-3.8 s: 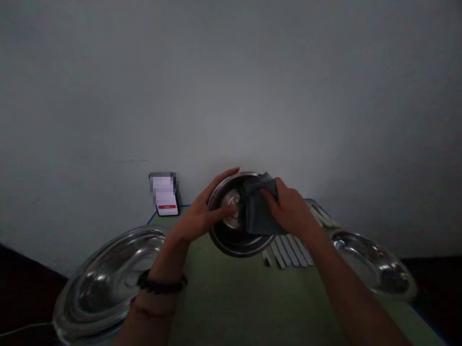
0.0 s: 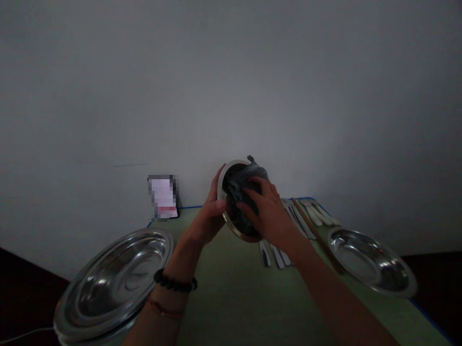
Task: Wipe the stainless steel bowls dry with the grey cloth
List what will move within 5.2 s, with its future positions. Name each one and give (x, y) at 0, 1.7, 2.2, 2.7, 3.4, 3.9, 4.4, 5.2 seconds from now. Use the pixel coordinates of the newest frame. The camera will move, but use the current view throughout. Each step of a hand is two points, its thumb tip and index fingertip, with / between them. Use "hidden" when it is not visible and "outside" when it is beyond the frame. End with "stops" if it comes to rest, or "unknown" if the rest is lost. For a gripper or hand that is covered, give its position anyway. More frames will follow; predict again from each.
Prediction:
small deep stainless steel bowl: hidden (236, 204) (232, 195) (228, 186) (240, 204) (253, 209) (246, 202) (236, 192)
grey cloth: (245, 187) (251, 185) (228, 206) (212, 224) (253, 198) (222, 199) (233, 232) (232, 219)
right hand: (240, 202)/(239, 190) (238, 208)/(234, 181) (238, 213)/(212, 199) (211, 226)/(195, 198) (238, 210)/(238, 184) (213, 225)/(220, 178) (224, 244)/(207, 215) (225, 242)/(212, 216)

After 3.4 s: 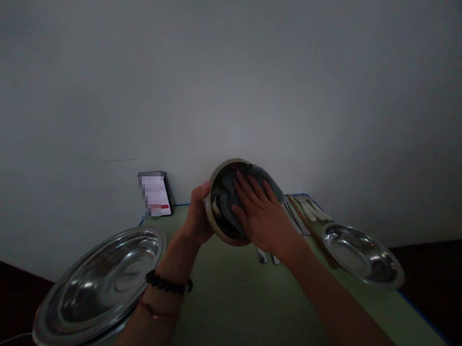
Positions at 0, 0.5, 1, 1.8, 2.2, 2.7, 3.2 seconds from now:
small deep stainless steel bowl: (235, 202) (249, 206) (242, 200) (231, 189) (237, 185) (225, 202) (225, 213)
grey cloth: (249, 195) (216, 197) (227, 230) (227, 217) (281, 191) (295, 159) (237, 203)
left hand: (210, 180)/(237, 177) (209, 178)/(227, 179) unknown
right hand: (233, 208)/(233, 181) (207, 224)/(214, 174) (218, 243)/(201, 213) (220, 242)/(205, 214) (257, 200)/(249, 196) (292, 157)/(280, 153) (232, 197)/(226, 172)

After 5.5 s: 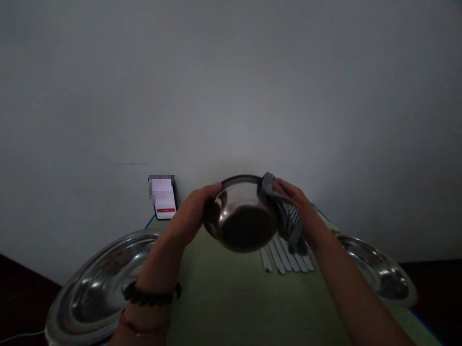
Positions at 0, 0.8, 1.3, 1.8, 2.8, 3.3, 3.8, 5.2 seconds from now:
small deep stainless steel bowl: (241, 213) (229, 236) (234, 194) (246, 218) (244, 196) (240, 225) (249, 193) (232, 184)
grey cloth: hidden (252, 233) (271, 215) (287, 216) (286, 209) (269, 217) (291, 204) hidden
left hand: (222, 185)/(226, 199) (239, 202)/(233, 222) (199, 172)/(206, 182) (225, 184)/(229, 203) (213, 178)/(221, 188) (229, 185)/(229, 208) (214, 183)/(227, 185) (188, 179)/(204, 193)

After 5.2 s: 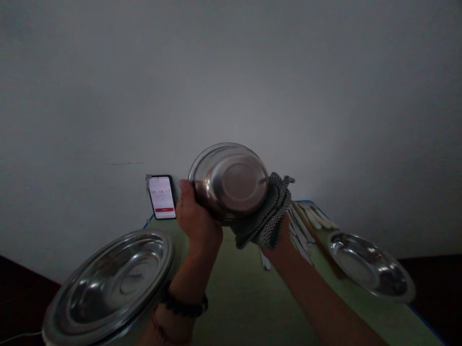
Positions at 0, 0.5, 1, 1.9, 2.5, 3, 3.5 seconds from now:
small deep stainless steel bowl: (230, 183) (227, 191) (221, 196) (219, 188) (251, 206) (231, 199) (239, 203)
grey cloth: hidden hidden (228, 208) (242, 196) (259, 192) (262, 195) (253, 192)
left hand: (185, 178)/(201, 192) (209, 171)/(215, 191) (205, 168)/(210, 180) (189, 175)/(210, 168) (251, 186)/(249, 220) (205, 171)/(216, 185) (232, 177)/(246, 191)

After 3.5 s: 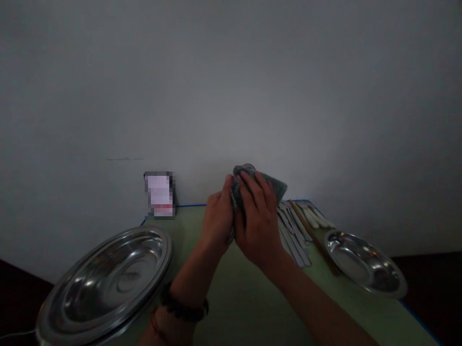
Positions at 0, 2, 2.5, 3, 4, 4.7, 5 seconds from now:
small deep stainless steel bowl: (240, 200) (249, 193) (250, 194) (246, 203) (241, 218) (230, 214) (233, 200)
grey cloth: (254, 189) (274, 184) (269, 184) (256, 190) (258, 202) (269, 203) (272, 200)
left hand: (234, 174)/(247, 189) (228, 170)/(247, 197) (225, 169)/(246, 188) unknown
right hand: (239, 206)/(235, 179) (278, 175)/(265, 165) (266, 184)/(264, 157) (251, 197)/(244, 166) (262, 184)/(251, 175) (262, 179)/(251, 188) (266, 178)/(255, 177)

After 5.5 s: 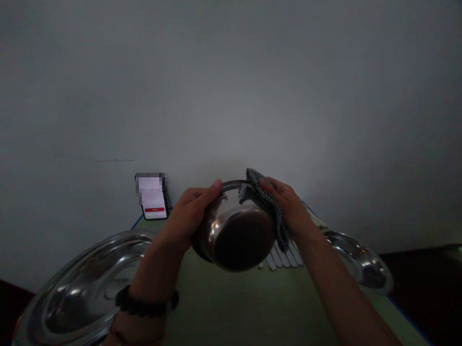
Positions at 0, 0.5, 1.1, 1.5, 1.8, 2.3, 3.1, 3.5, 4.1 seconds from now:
small deep stainless steel bowl: (235, 226) (230, 192) (227, 237) (227, 195) (238, 220) (231, 192) (230, 193) (218, 182) (248, 203)
grey cloth: (268, 204) (268, 203) (259, 210) (262, 205) (277, 202) (266, 204) (266, 204) (256, 230) (239, 273)
right hand: (258, 178)/(248, 188) (263, 179)/(252, 180) (247, 187)/(244, 198) (266, 182)/(251, 180) (265, 177)/(253, 180) (267, 180)/(255, 178) (270, 184)/(256, 182) unknown

